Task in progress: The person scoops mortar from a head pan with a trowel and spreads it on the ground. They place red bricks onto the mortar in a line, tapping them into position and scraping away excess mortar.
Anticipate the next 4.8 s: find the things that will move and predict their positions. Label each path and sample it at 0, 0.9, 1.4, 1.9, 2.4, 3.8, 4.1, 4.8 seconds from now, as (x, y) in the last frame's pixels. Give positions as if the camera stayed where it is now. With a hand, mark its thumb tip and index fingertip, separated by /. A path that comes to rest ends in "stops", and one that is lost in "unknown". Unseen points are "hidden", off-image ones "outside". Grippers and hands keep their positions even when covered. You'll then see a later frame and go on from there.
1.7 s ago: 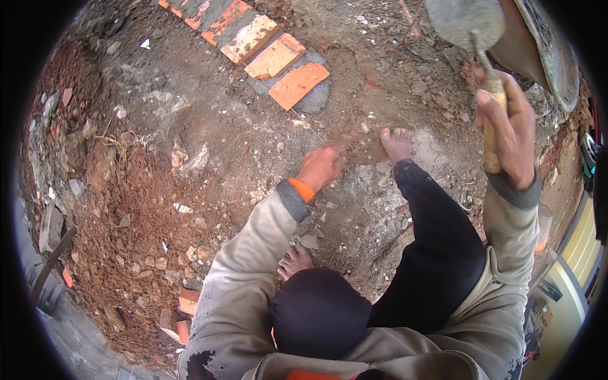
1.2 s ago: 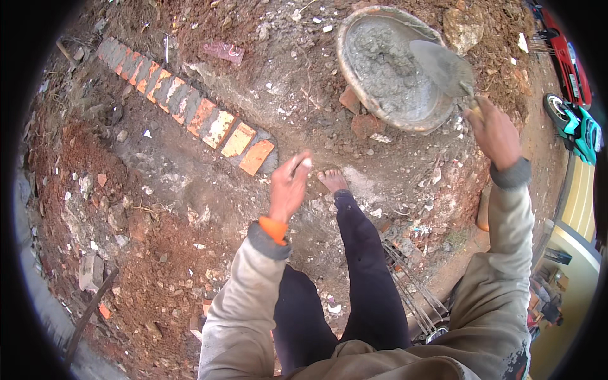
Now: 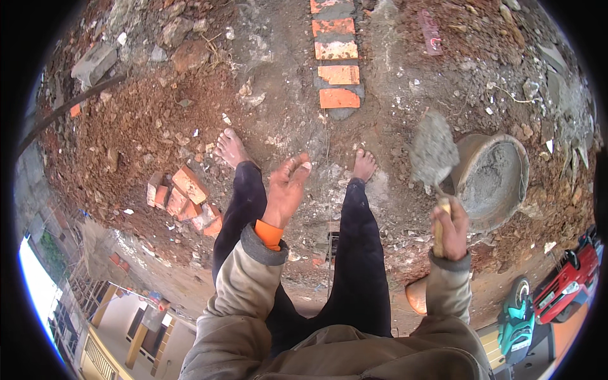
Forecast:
steel trowel with wooden handle: (437, 180) (351, 64) (361, 82) (355, 63) (346, 65) (359, 67) (351, 79) (353, 88)
left hand: (306, 167)/(307, 158) (258, 186)/(265, 172) (248, 187)/(257, 171) (255, 185)/(264, 170) (258, 185)/(266, 170) (269, 186)/(275, 171) (272, 186)/(277, 172) unknown
right hand: (438, 205)/(436, 194) (372, 92)/(375, 81) (375, 98)/(377, 85) (384, 90)/(383, 80) (376, 91)/(374, 79) (379, 102)/(382, 87) (357, 101)/(366, 100) (360, 102)/(369, 103)

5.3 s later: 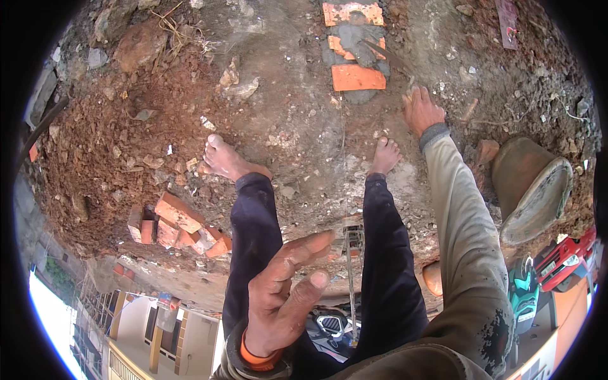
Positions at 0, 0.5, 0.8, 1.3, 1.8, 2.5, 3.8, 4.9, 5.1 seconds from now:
steel trowel with wooden handle: (391, 61) (390, 62) (392, 75) (394, 85) (387, 92) (549, 230) (457, 177) (381, 68) (386, 65)
left hand: (325, 277)/(325, 239) (330, 277)/(327, 239) (332, 278)/(329, 240) (331, 275)/(330, 239) (328, 273)/(326, 238) (351, 220)/(350, 197) (368, 216)/(360, 195) (333, 243)/(331, 216) (338, 246)/(335, 218)
right hand: (405, 97)/(415, 91) (405, 95)/(411, 82) (408, 109)/(414, 93) (403, 120)/(412, 109) (390, 117)/(398, 116) (532, 264)/(539, 257) (462, 216)/(457, 202) (412, 106)/(406, 87) (416, 108)/(411, 88)

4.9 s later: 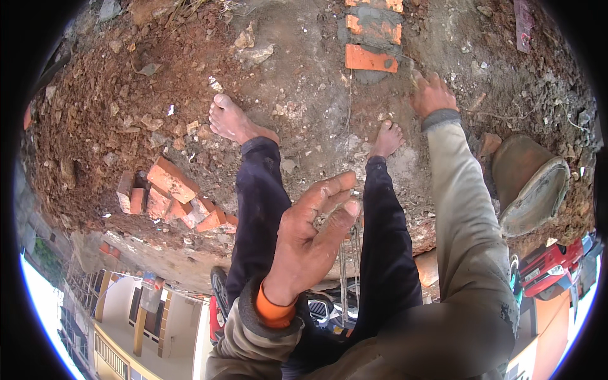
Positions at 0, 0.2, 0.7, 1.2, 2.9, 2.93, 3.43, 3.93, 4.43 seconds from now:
steel trowel with wooden handle: (393, 51) (399, 50) (402, 54) (400, 55) (406, 61) (405, 60) (402, 57) (404, 69) (372, 63)
left hand: (353, 208)/(350, 181) (359, 210)/(354, 182) (359, 212)/(354, 184) (361, 213)/(358, 185) (370, 210)/(362, 184) (370, 211)/(363, 185) (369, 205)/(364, 181) (372, 206)/(365, 181) (368, 210)/(361, 184)
right hand: (420, 91)/(416, 72) (424, 94)/(421, 74) (420, 99)/(425, 80) (424, 102)/(427, 77) (424, 102)/(425, 82) (424, 102)/(423, 82) (422, 94)/(416, 75) (398, 97)/(404, 94) (366, 92)/(377, 87)

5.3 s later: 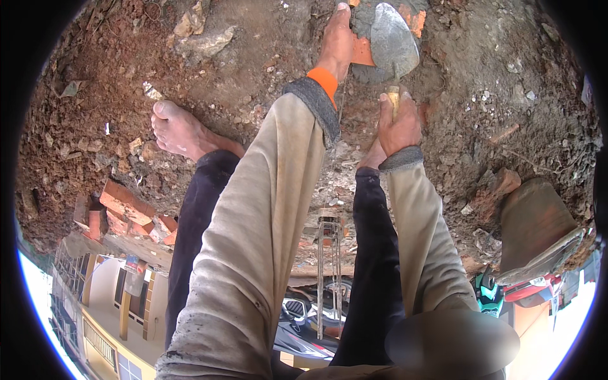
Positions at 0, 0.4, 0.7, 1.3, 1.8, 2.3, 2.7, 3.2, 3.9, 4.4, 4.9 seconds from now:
steel trowel with wooden handle: (394, 53) (397, 49) (385, 54) (383, 52) (385, 64) (357, 87) (341, 43) (410, 81) (421, 85) (416, 90) (412, 89)
left hand: (341, 8)/(358, 18) (341, 0)/(362, 8) (343, 1)/(368, 9) (345, 6)/(362, 16) (342, 0)/(363, 9) (304, 21)/(304, 17) (218, 51)/(227, 46) (248, 96)/(254, 87) (337, 284)/(338, 230) (344, 267)/(344, 225) (353, 272)/(354, 227)
right hand: (383, 99)/(398, 86) (398, 96)/(410, 82) (399, 102)/(406, 91) (406, 92)/(411, 84) (413, 102)/(421, 88) (340, 126)/(348, 128) (305, 70)/(321, 72) (397, 112)/(387, 115) (401, 120)/(415, 114) (403, 127)/(412, 126) (408, 118)/(412, 117)

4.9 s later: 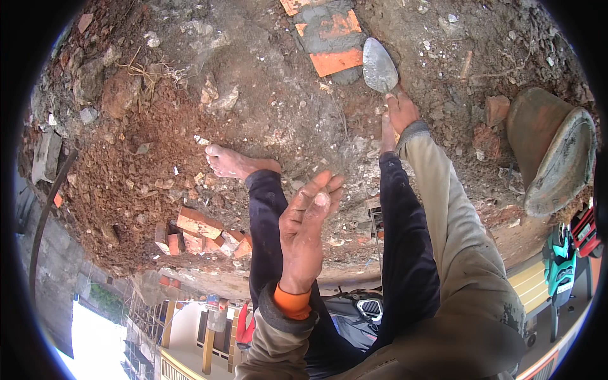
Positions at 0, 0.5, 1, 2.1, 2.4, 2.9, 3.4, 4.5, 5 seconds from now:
steel trowel with wooden handle: (382, 72) (386, 68) (379, 61) (348, 74) (368, 66) (366, 31) (364, 38) (372, 29) (348, 37)
right hand: (389, 96)/(395, 94) (402, 73)/(395, 84) (395, 62)/(392, 75) (345, 104)/(357, 105) (368, 102)/(379, 99) (354, 54)/(367, 55) (356, 72)/(365, 73) (368, 56)/(375, 57) (351, 62)/(351, 69)

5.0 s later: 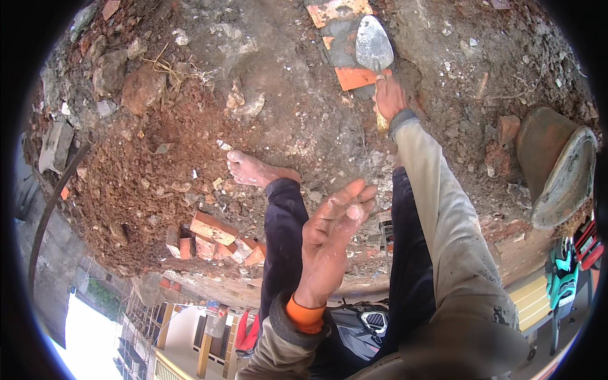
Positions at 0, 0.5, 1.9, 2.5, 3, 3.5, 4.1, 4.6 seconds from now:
steel trowel with wooden handle: (375, 52) (402, 54) (328, 39) (343, 41) (369, 58) (375, 40) (385, 60) (391, 58)
left hand: (357, 210)/(359, 183) (356, 206)/(362, 182) (353, 212)/(360, 187) (351, 215)/(355, 189) (357, 217)/(360, 191) (358, 216)/(360, 188) (361, 208)/(366, 186) (370, 203)/(370, 182)
right hand: (377, 78)/(376, 84) (390, 87)/(402, 81) (340, 52)/(336, 61) (349, 61)/(347, 72) (375, 86)/(383, 86) (386, 64)/(395, 65) (386, 82)/(391, 88) (402, 63)/(394, 72)

